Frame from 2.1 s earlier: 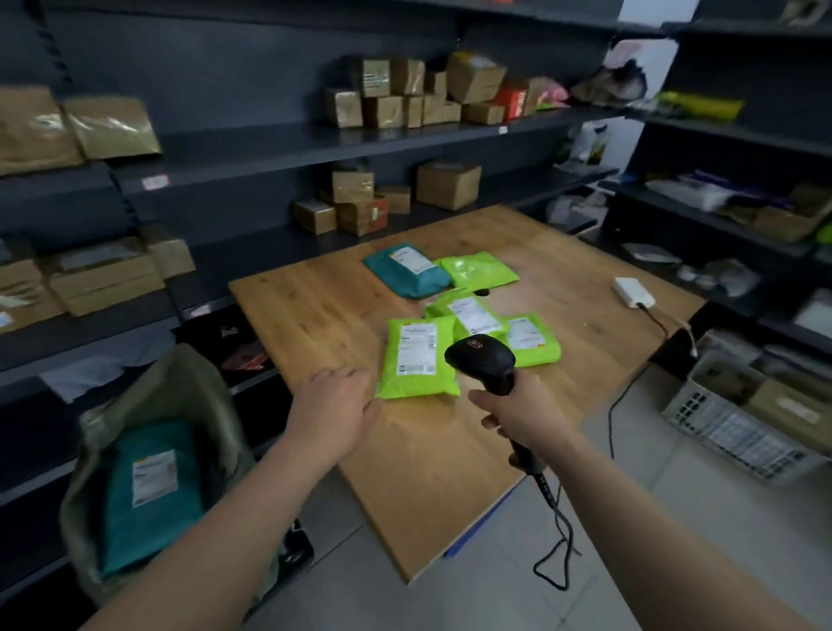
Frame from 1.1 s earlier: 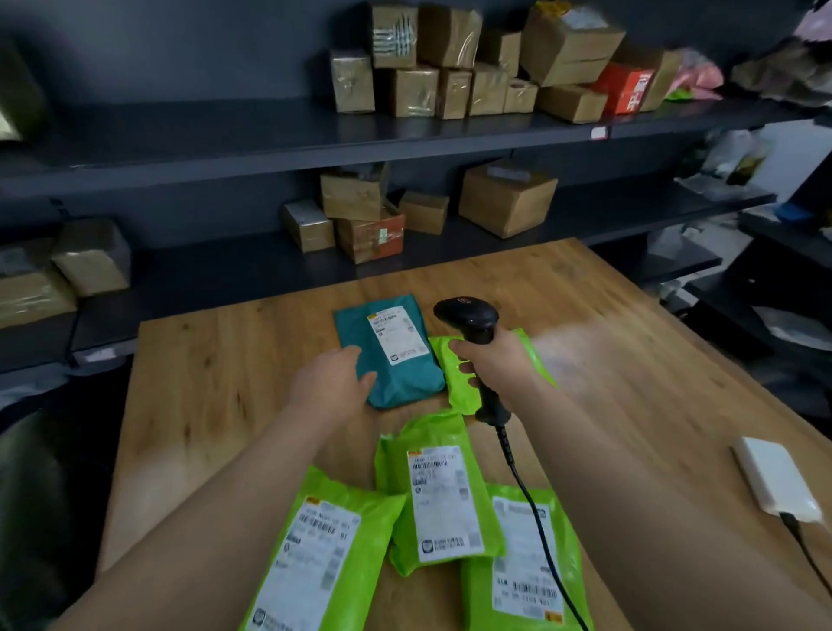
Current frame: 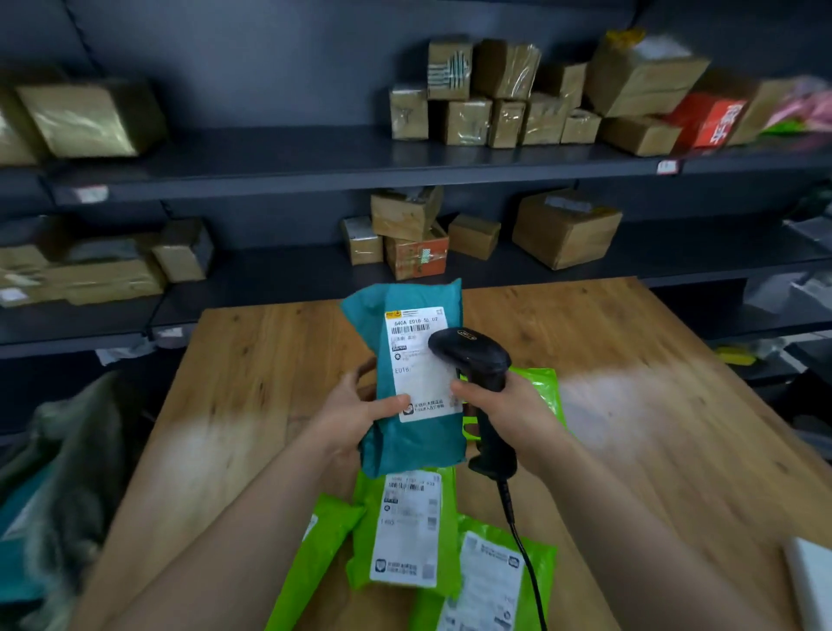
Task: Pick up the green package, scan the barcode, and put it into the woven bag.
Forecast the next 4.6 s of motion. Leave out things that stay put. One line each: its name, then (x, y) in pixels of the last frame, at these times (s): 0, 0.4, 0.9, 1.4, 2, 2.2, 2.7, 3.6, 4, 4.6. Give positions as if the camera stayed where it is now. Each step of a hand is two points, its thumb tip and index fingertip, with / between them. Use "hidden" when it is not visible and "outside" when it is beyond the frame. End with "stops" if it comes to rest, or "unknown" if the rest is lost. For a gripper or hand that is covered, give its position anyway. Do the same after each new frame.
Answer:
black handheld barcode scanner: (481, 375) (529, 443) (576, 487) (533, 458) (19, 603) outside outside (81, 492) (80, 493) outside
teal mailer package: (410, 377) (395, 433) (398, 454) (380, 462) outside outside outside (34, 500) (32, 502) (30, 511)
gray-green woven bag: (65, 494) (65, 494) (65, 494) (65, 494) (65, 494) (65, 494) (65, 494) (120, 487) (104, 482) (33, 521)
left hand: (410, 401)/(387, 367) (405, 474)/(378, 436) (407, 493)/(374, 451) (384, 495)/(358, 456) outside outside outside outside outside outside
right hand: (450, 384)/(454, 378) (486, 452)/(503, 473) (524, 510)/(560, 533) (483, 483)/(492, 482) outside outside outside (33, 523)/(73, 513) (31, 527)/(85, 507) outside

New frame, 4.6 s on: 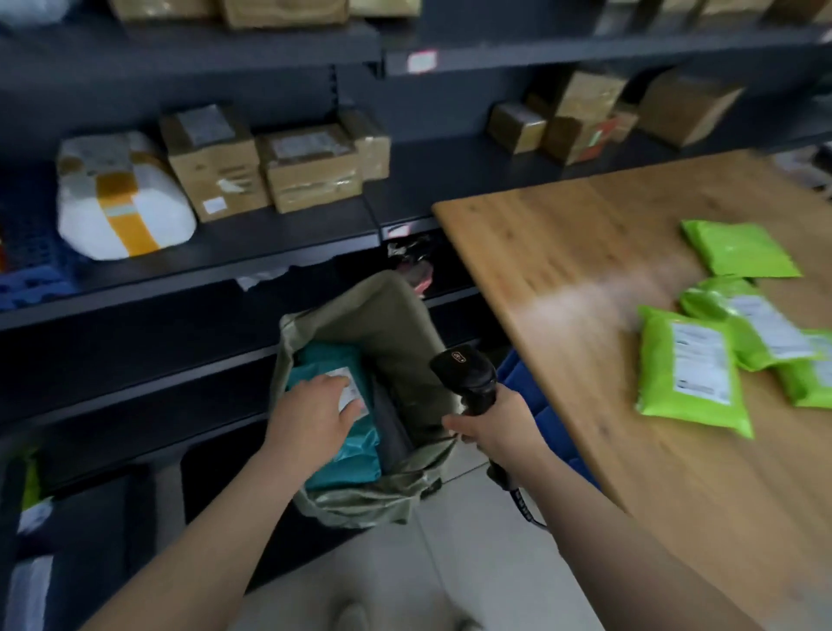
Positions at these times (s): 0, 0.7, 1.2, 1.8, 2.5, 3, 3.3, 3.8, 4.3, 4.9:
black handheld barcode scanner: (472, 384) outside (822, 357) (778, 343) outside outside outside outside (794, 367) (456, 433)
lime green mailer package: (693, 370) (693, 370) (693, 370) (726, 372) (756, 342) (746, 339) (739, 342) (735, 343) (672, 411) (371, 475)
left hand: (360, 396)/(347, 374) (785, 437)/(734, 411) (704, 366)/(677, 356) (729, 374)/(702, 359) (794, 364)/(729, 347) (788, 361)/(730, 348) (782, 366)/(728, 351) (787, 363)/(730, 353) (706, 428)/(650, 423) (372, 502)/(321, 486)
right hand: (443, 421)/(465, 403) outside (794, 379)/(796, 374) (761, 366)/(752, 357) outside outside outside outside (778, 416)/(774, 405) (428, 496)/(433, 451)

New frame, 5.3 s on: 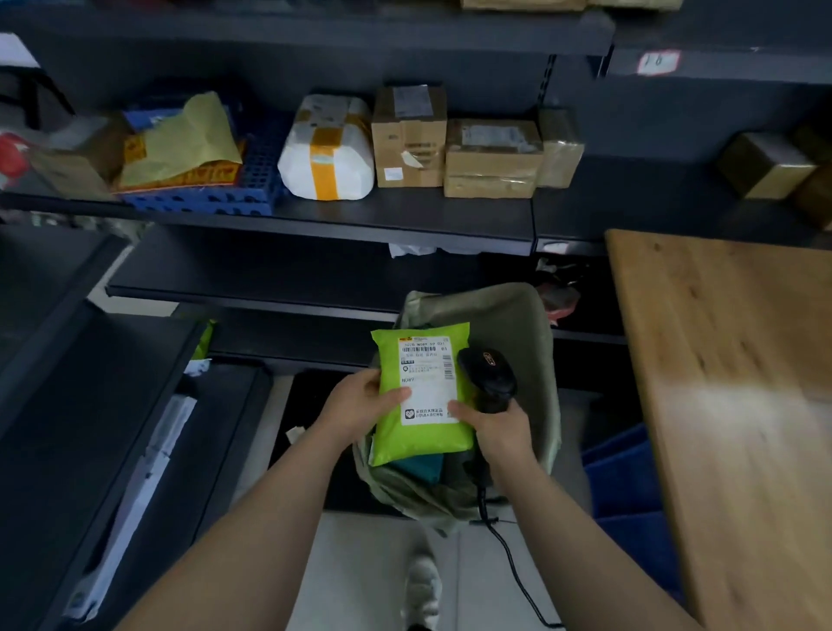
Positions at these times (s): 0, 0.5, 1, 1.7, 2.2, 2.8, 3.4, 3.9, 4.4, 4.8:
black handheld barcode scanner: (489, 383) (471, 383) (446, 382) (495, 408) outside hidden outside outside outside outside
lime green mailer package: (422, 392) (423, 385) (403, 385) (420, 389) stops
gray-green woven bag: (465, 403) (485, 397) (491, 393) (458, 413) stops
left hand: (409, 392)/(400, 379) (384, 390)/(376, 389) (367, 380)/(362, 380) (391, 378)/(388, 371) outside/(636, 561) outside outside outside outside outside
right hand: (448, 405)/(477, 391) (433, 398)/(460, 392) (409, 393)/(442, 394) (450, 431)/(486, 423) outside outside outside outside outside outside

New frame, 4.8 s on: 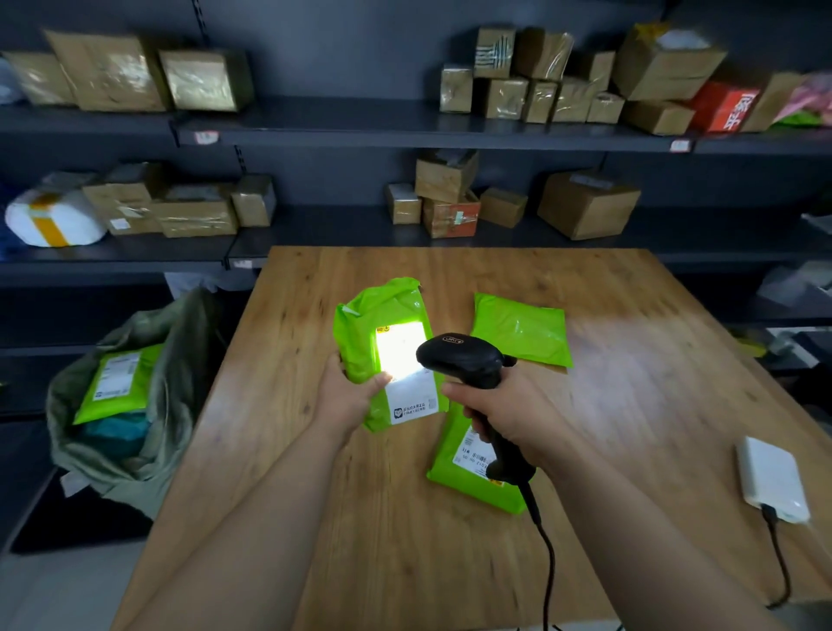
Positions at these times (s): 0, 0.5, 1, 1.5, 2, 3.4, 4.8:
black handheld barcode scanner: (474, 371) (485, 371) (493, 373) (506, 384) (502, 378) (475, 360) (97, 356)
lime green mailer package: (390, 355) (389, 356) (390, 359) (380, 362) (378, 363) (367, 360) (56, 366)
left hand: (391, 376)/(359, 354) (389, 378)/(361, 357) (389, 381)/(363, 360) (381, 387)/(358, 368) (366, 380)/(355, 370) (339, 379)/(344, 368) (11, 374)/(10, 370)
right hand: (442, 386)/(465, 401) (452, 388)/(476, 401) (459, 388)/(480, 400) (470, 400)/(497, 411) (464, 392)/(485, 406) (428, 387)/(451, 391) (56, 377)/(84, 369)

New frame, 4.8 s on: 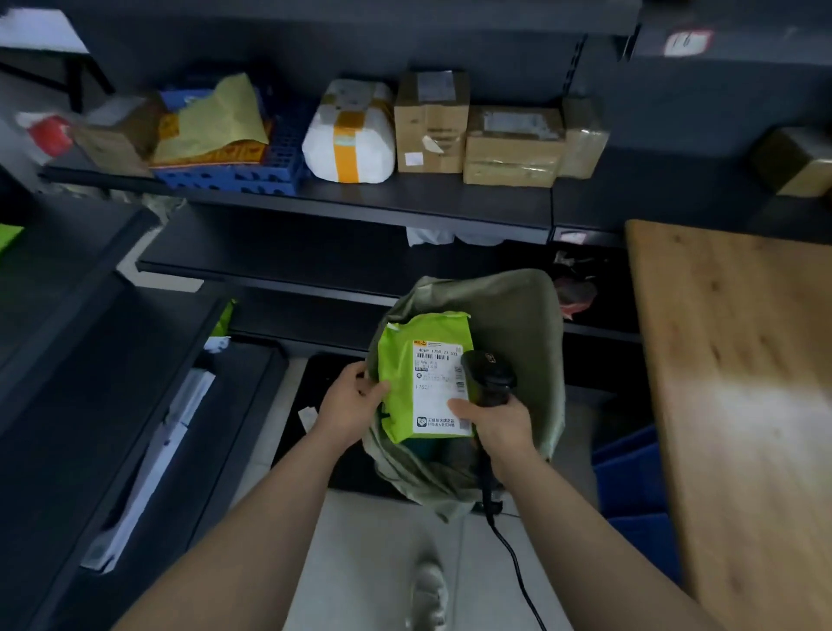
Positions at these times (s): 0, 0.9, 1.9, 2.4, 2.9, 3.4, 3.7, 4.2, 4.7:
black handheld barcode scanner: (491, 383) (448, 361) outside hidden outside outside outside outside outside
lime green mailer package: (426, 376) (404, 352) (414, 357) stops
gray-green woven bag: (468, 390) (500, 382) (485, 402) stops
left hand: (389, 384)/(370, 368) (372, 361)/(364, 363) (665, 510)/(667, 460) outside outside outside outside outside outside
right hand: (449, 404)/(470, 394) (413, 374)/(441, 378) outside unknown

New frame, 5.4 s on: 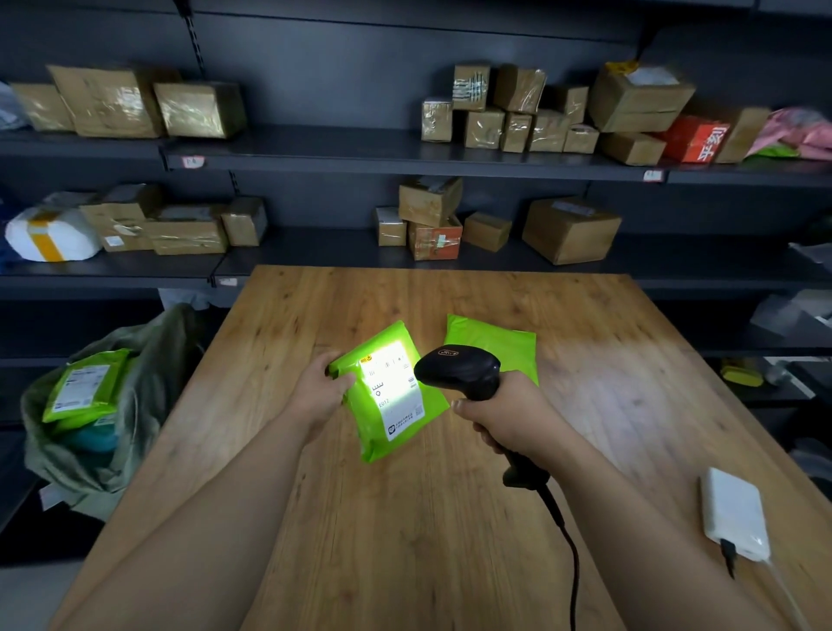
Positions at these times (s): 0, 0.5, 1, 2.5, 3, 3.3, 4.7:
black handheld barcode scanner: (473, 380) (477, 378) (482, 386) outside (10, 377) (92, 350) (136, 372)
lime green mailer package: (389, 390) (391, 398) (395, 398) outside outside (35, 376) (94, 379)
gray-green woven bag: (110, 406) (110, 406) (110, 406) (110, 406) (110, 406) (110, 406) (164, 391)
left hand: (353, 379)/(348, 358) (354, 374)/(349, 356) (352, 372)/(349, 357) outside outside (3, 360)/(12, 358) (51, 371)/(50, 376)
right hand: (458, 403)/(470, 413) (462, 403)/(475, 412) (465, 410)/(484, 419) outside outside/(4, 388) (41, 368)/(88, 366) (99, 383)/(137, 384)

